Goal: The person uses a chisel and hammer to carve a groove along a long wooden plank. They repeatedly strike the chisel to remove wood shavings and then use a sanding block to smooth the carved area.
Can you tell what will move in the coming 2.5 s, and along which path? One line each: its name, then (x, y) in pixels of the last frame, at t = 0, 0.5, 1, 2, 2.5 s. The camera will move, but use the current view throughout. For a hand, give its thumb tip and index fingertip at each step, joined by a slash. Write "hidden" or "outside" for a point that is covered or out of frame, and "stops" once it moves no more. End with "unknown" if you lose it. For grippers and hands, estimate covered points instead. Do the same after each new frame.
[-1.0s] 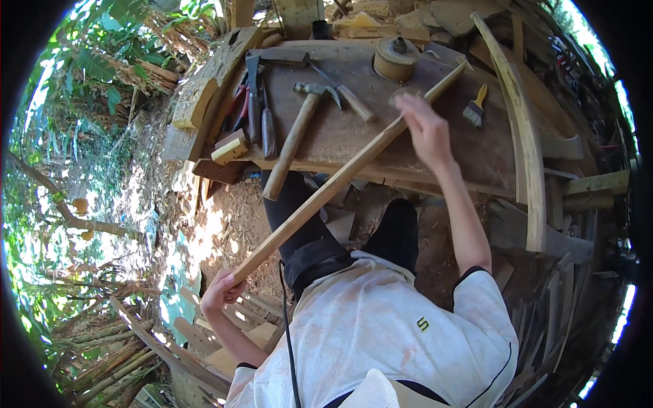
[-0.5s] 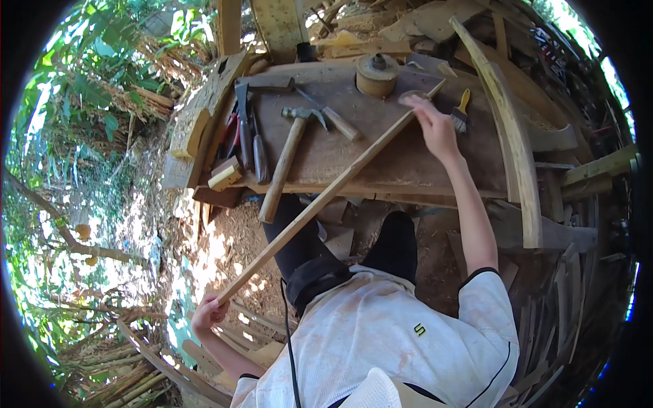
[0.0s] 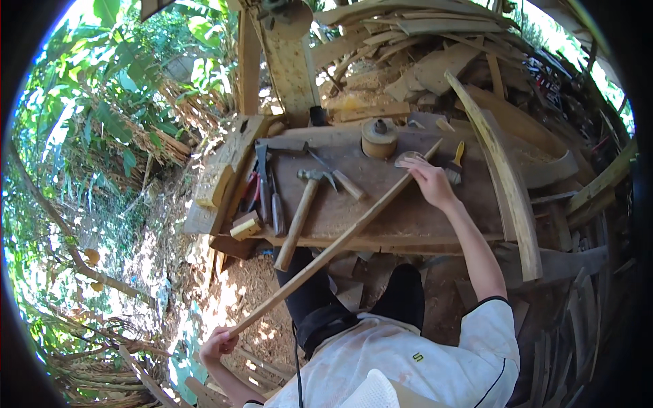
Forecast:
long wooden plank: (342, 241) (343, 239) (362, 228) (387, 194) (388, 195)
round sanding pad: (409, 160) (408, 159) (380, 194) (343, 240) (366, 229)
left hand: (227, 331)/(238, 335) (233, 324)/(241, 334) (278, 313)/(283, 320) (316, 271)/(338, 298) (317, 262)/(339, 284)
right hand: (420, 161)/(415, 156) (409, 169)/(405, 162) (377, 212)/(372, 204) (341, 264)/(333, 253) (356, 258)/(351, 249)

